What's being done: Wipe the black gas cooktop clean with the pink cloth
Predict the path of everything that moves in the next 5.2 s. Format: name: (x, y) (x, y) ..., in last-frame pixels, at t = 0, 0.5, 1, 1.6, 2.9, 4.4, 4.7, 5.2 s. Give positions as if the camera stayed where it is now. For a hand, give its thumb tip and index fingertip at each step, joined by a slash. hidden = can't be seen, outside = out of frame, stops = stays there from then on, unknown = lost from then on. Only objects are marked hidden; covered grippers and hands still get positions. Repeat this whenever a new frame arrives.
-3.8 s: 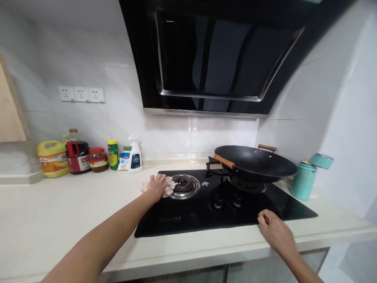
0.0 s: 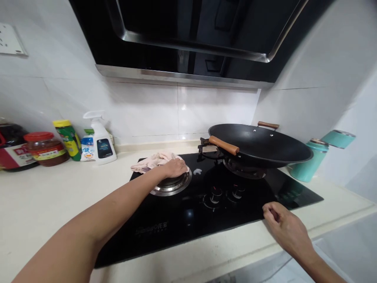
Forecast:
pink cloth: hidden (151, 162) (141, 171) (123, 188) (141, 187) (125, 181) (128, 177) (139, 172)

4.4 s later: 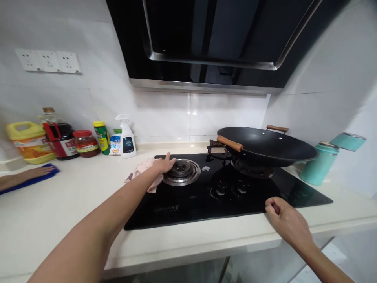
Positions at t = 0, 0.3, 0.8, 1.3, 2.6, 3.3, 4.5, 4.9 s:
pink cloth: (144, 171) (146, 168) (156, 164) (156, 165) (154, 163) hidden (155, 200) (161, 214)
left hand: (175, 159)/(169, 154) (187, 150)/(183, 147) (198, 156)/(197, 152) (196, 158)/(196, 156) (191, 155)/(191, 159) unknown

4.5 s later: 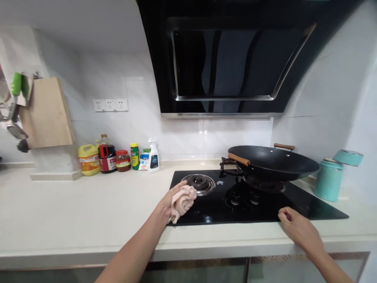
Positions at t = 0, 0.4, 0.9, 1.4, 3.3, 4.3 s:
pink cloth: (183, 201) (188, 211) (186, 213) (195, 223) (202, 207) (202, 208)
left hand: (186, 187)/(189, 184) (198, 197)/(203, 191) (200, 205)/(200, 202) (199, 218)/(202, 192) (212, 225)/(211, 208) (213, 224)/(210, 209)
right hand: (281, 214)/(280, 219) (279, 212)/(279, 218) (214, 209)/(214, 209) (221, 184)/(219, 186) (203, 183)/(207, 180) (204, 179)/(208, 180)

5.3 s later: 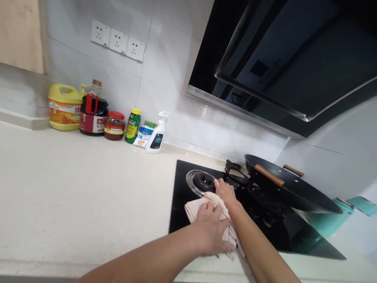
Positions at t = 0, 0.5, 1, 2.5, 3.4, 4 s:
pink cloth: (211, 214) (213, 222) (215, 228) (220, 228) stops
left hand: (242, 250)/(228, 225) (244, 257)/(232, 235) (240, 257)/(232, 239) (237, 253)/(232, 236) stops
right hand: (215, 181)/(217, 185) (217, 186)/(217, 191) (230, 191)/(228, 192) (225, 188)/(220, 186) stops

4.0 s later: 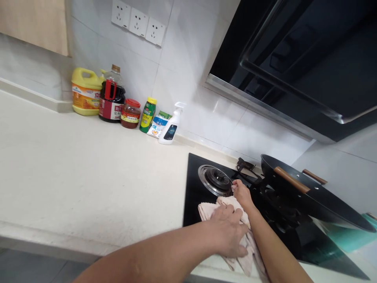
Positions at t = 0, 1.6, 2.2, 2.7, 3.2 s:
pink cloth: (230, 224) (228, 222) (193, 189) (192, 189) (190, 192)
left hand: (251, 254)/(244, 235) (216, 198)/(214, 203) (189, 160)/(187, 159) (184, 183)/(176, 177) (175, 190)/(160, 191)
right hand: (236, 187)/(232, 184) (245, 234)/(241, 215) (253, 240)/(245, 237) (259, 240)/(251, 241) (258, 244)/(251, 243)

